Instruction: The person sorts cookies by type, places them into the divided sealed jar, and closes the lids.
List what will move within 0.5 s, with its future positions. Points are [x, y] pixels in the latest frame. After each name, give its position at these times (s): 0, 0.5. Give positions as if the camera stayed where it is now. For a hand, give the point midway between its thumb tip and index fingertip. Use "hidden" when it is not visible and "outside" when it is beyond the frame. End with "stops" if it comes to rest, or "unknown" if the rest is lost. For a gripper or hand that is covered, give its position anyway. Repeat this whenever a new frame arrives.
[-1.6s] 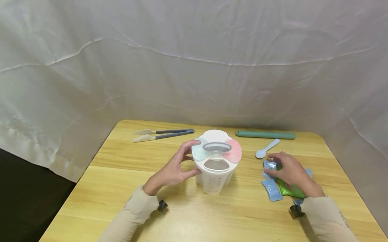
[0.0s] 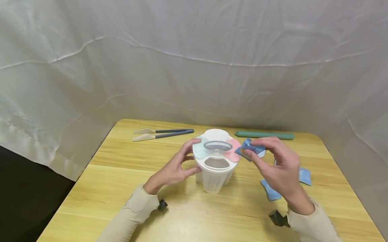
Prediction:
blue cookie packet: [249, 150] [233, 153]
right hand: [251, 149] [236, 152]

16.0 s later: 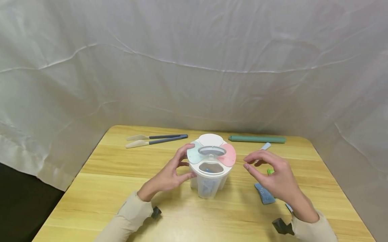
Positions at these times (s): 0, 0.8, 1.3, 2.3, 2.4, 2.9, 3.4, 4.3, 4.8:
blue cookie packet: [265, 194] [265, 194] [265, 194] [263, 192] [262, 192] [257, 191] [252, 179] [248, 158] [239, 156]
right hand: [247, 165] [251, 176] [255, 182] [258, 185] [257, 185] [252, 182] [249, 174] [245, 157] [238, 156]

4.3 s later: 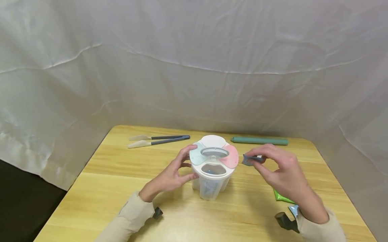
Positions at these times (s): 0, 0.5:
blue cookie packet: [252, 160] [242, 158]

